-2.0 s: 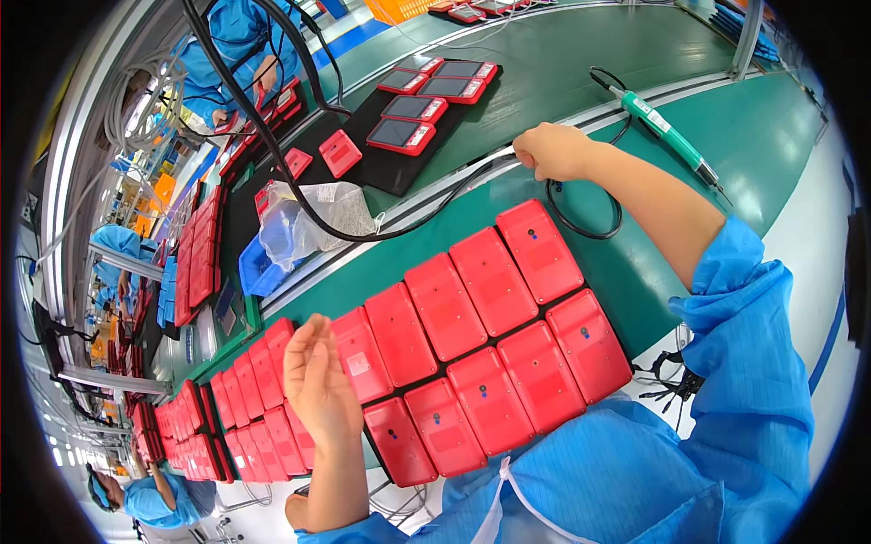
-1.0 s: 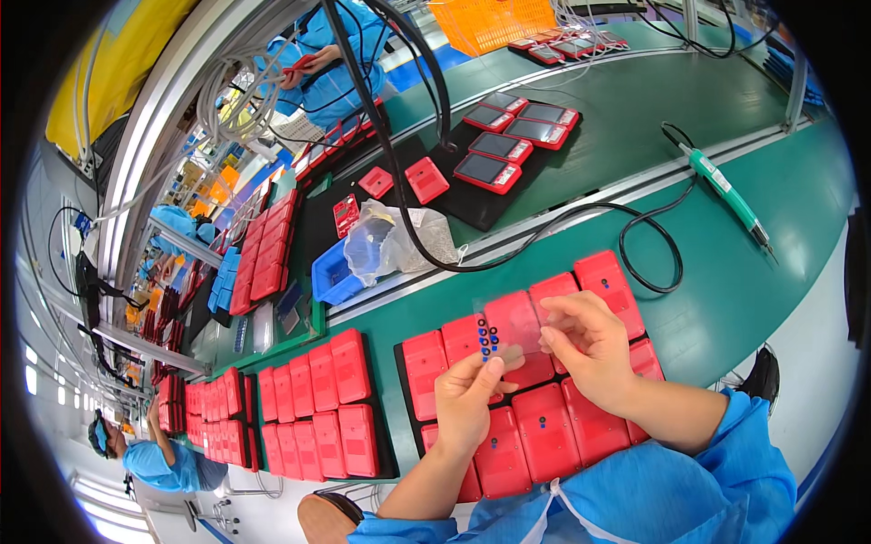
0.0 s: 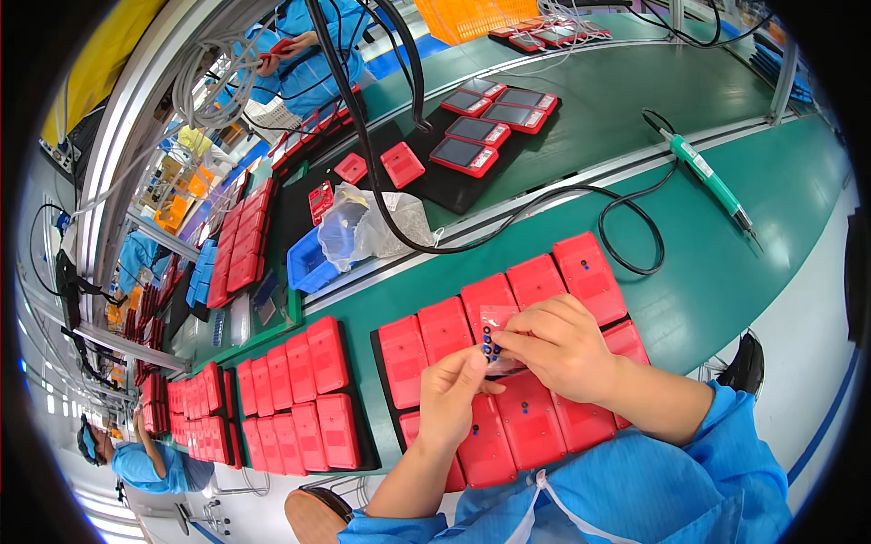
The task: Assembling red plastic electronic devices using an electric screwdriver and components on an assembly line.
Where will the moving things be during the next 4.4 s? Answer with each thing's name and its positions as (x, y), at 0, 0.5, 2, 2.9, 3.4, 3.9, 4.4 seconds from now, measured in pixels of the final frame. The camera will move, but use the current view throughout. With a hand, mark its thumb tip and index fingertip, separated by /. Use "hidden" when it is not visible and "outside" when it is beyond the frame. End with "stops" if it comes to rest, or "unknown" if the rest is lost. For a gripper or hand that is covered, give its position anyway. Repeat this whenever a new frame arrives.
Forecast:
clear plastic sheet of lens stickers: (499, 337) (495, 343) (516, 368) (510, 313) (514, 313) (522, 323) (512, 349)
left hand: (481, 357)/(496, 344) (485, 358)/(495, 349) (503, 374)/(508, 362) (483, 351)/(489, 339) (484, 348)/(492, 339) (498, 361)/(514, 352) (509, 372)/(513, 360)
right hand: (519, 357)/(507, 334) (507, 365)/(503, 338) (521, 353)/(518, 346) (605, 400)/(588, 383) (594, 408)/(584, 383) (531, 368)/(519, 349) (529, 369)/(523, 351)

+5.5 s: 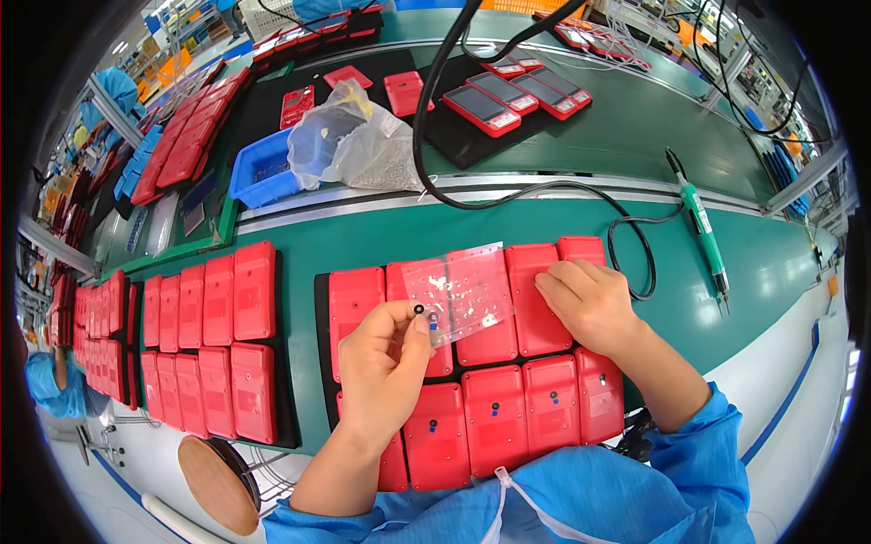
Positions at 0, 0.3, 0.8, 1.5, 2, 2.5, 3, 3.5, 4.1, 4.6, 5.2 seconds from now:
clear plastic sheet of lens stickers: (457, 294) (462, 290) (461, 294) (484, 288) (482, 268) (452, 291) (361, 247) (351, 253) (361, 247) (412, 255) (451, 263)
left hand: (421, 320)/(426, 314) (425, 316)/(430, 311) (423, 317)/(430, 314) (426, 312)/(441, 312) (431, 314)/(446, 319) (446, 326)/(454, 322) (341, 289)/(358, 284) (335, 292)/(351, 287) (343, 292)/(361, 287) (405, 301)/(419, 308) (454, 321)/(457, 305)
right hand: (561, 298)/(552, 280) (568, 308)/(552, 277) (570, 305)/(551, 283) (557, 309)/(548, 280) (481, 339)/(467, 319) (477, 332)/(471, 319) (501, 291)/(498, 286) (500, 293)/(493, 285) (522, 310)/(491, 282) (537, 298)/(509, 261) (469, 326)/(448, 305)

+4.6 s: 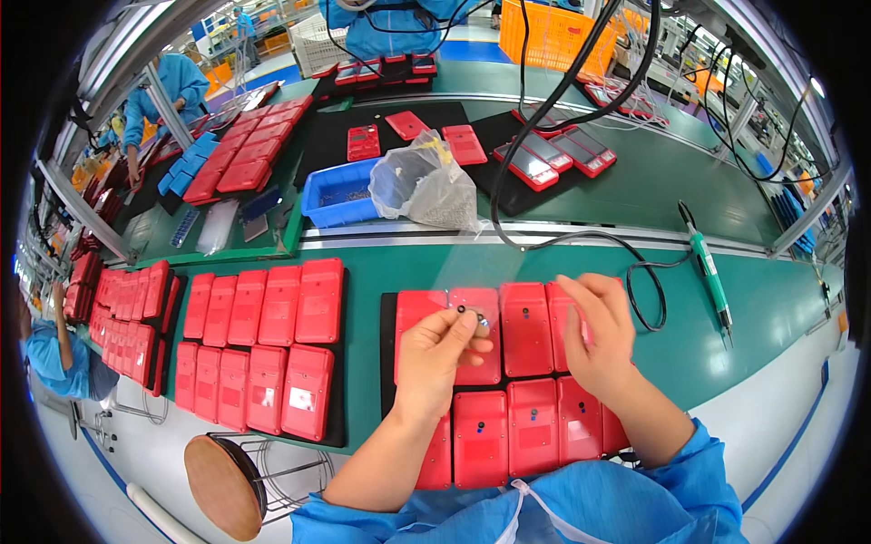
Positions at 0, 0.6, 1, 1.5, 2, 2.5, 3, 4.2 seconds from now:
clear plastic sheet of lens stickers: (476, 279) (505, 288) (482, 312) (477, 320) (477, 334) (485, 321) (481, 321) (403, 283)
left hand: (468, 315)/(478, 322) (502, 338)/(504, 326) (497, 349)/(499, 335) (487, 350)/(492, 335) (497, 353)/(492, 342) (493, 351)/(497, 337) (495, 348)/(499, 335) (372, 313)/(372, 308)
right hand: (572, 319)/(554, 287) (519, 338)/(505, 319) (513, 342)/(507, 327) (509, 341)/(505, 323) (517, 344)/(504, 323) (515, 341)/(509, 325) (519, 332)/(511, 323) (509, 346)/(496, 327)

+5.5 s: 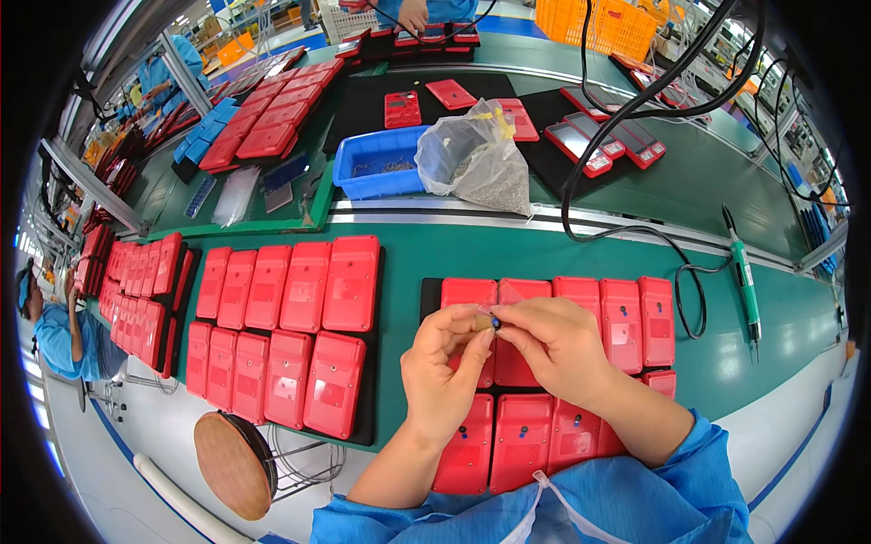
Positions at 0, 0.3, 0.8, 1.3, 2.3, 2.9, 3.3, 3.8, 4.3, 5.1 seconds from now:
clear plastic sheet of lens stickers: (495, 305) (494, 301) (497, 306) (493, 307) (491, 294) (395, 275) (391, 275) (393, 276) stops
small black lens sticker with blue tab: (495, 322) (495, 326) (502, 331) (496, 343) (496, 342) (517, 313) (477, 310) (475, 312) (471, 310) hidden
left hand: (488, 334)/(473, 305) (485, 337)/(465, 304) (489, 342)/(470, 307) (483, 328)/(462, 304) (482, 332)/(454, 296) (398, 314)/(379, 298) (396, 313)/(379, 300) (400, 309)/(383, 301) (404, 307)/(387, 297) (405, 301)/(388, 293)
right hand: (510, 331)/(504, 311) (509, 333)/(506, 314) (514, 338)/(506, 320) (511, 347)/(504, 326) (516, 346)/(516, 334) (526, 310)/(523, 303) (488, 313)/(484, 300) (484, 310)/(491, 290) (488, 304)/(479, 280) (472, 292)/(509, 290)

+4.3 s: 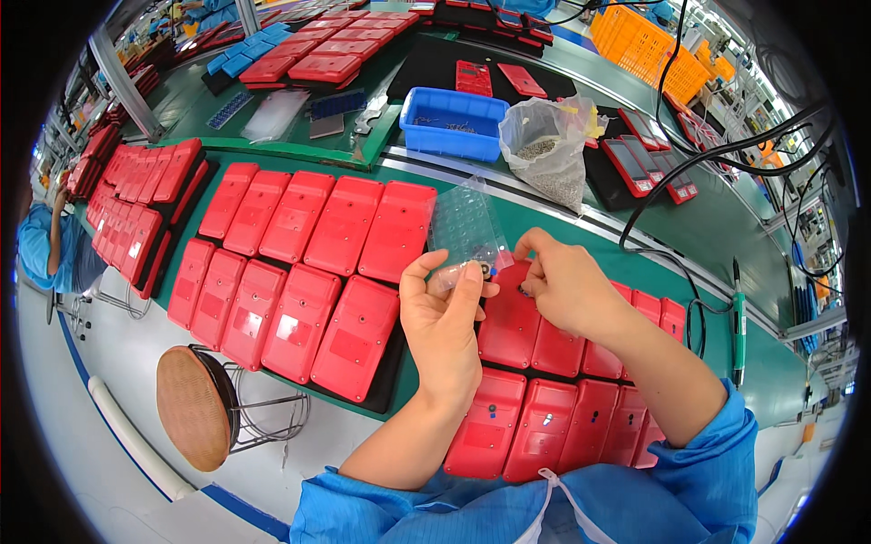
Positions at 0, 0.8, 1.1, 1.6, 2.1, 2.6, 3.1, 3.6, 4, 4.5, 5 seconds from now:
clear plastic sheet of lens stickers: (467, 231) (467, 231) (478, 235) (490, 259) (397, 265) (443, 284) (701, 360) (721, 359) (673, 365) (691, 378) (654, 373)
black tray of red devices: (302, 267) (302, 267) (302, 267) (302, 267) (288, 267) (314, 315) (578, 379) (584, 371) stops
small black lens sticker with blue tab: (485, 268) (480, 264) (463, 274) (435, 290) (408, 306) hidden hidden hidden (626, 417) hidden hidden
left hand: (472, 267)/(448, 253) (469, 262)/(446, 249) (483, 266)/(458, 250) (497, 313)/(464, 272) (180, 255)/(176, 261) (189, 327)/(195, 311) (441, 413)/(430, 389) (500, 408)/(491, 364) (653, 417)/(650, 413) (659, 432)/(652, 432) (636, 427)/(629, 431)
right hand: (536, 286)/(532, 261) (524, 271)/(554, 279) (524, 284)/(559, 269) (504, 281)/(494, 293) (413, 277)/(406, 285) (473, 314)/(459, 331) (704, 387)/(702, 399) (722, 389)/(707, 393) (719, 416)/(727, 401) (669, 450)/(690, 439) (690, 399)/(693, 398)

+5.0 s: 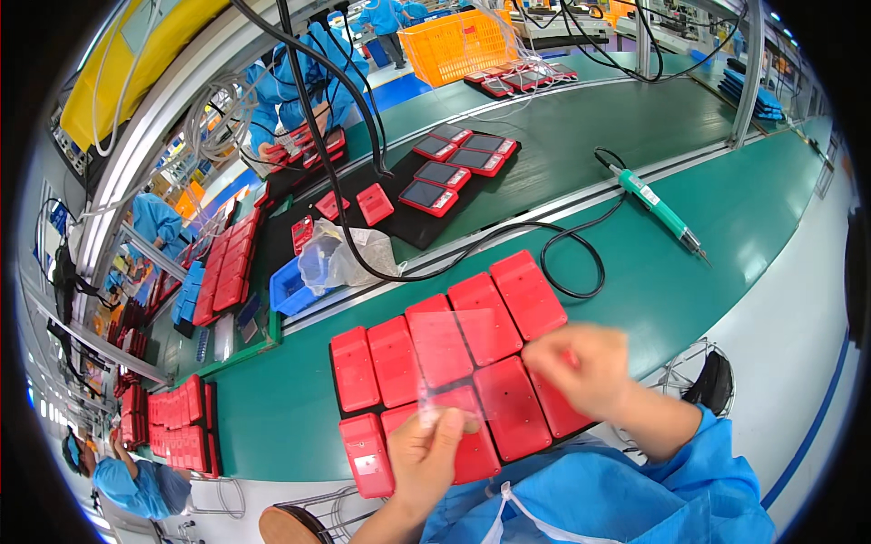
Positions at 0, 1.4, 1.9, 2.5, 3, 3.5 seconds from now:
clear plastic sheet of lens stickers: (453, 364) (448, 385) (455, 390) (453, 390) (384, 385) (232, 358)
left hand: (455, 414)/(469, 418) (441, 423)/(456, 432) (444, 427)/(457, 435) (445, 428)/(459, 436) (371, 428)/(388, 432) (235, 368)/(243, 369)
right hand: (532, 357)/(537, 352) (554, 287)/(542, 277) (557, 291)/(542, 280) (555, 297)/(542, 280) (565, 297)/(546, 278) (598, 289)/(590, 270)

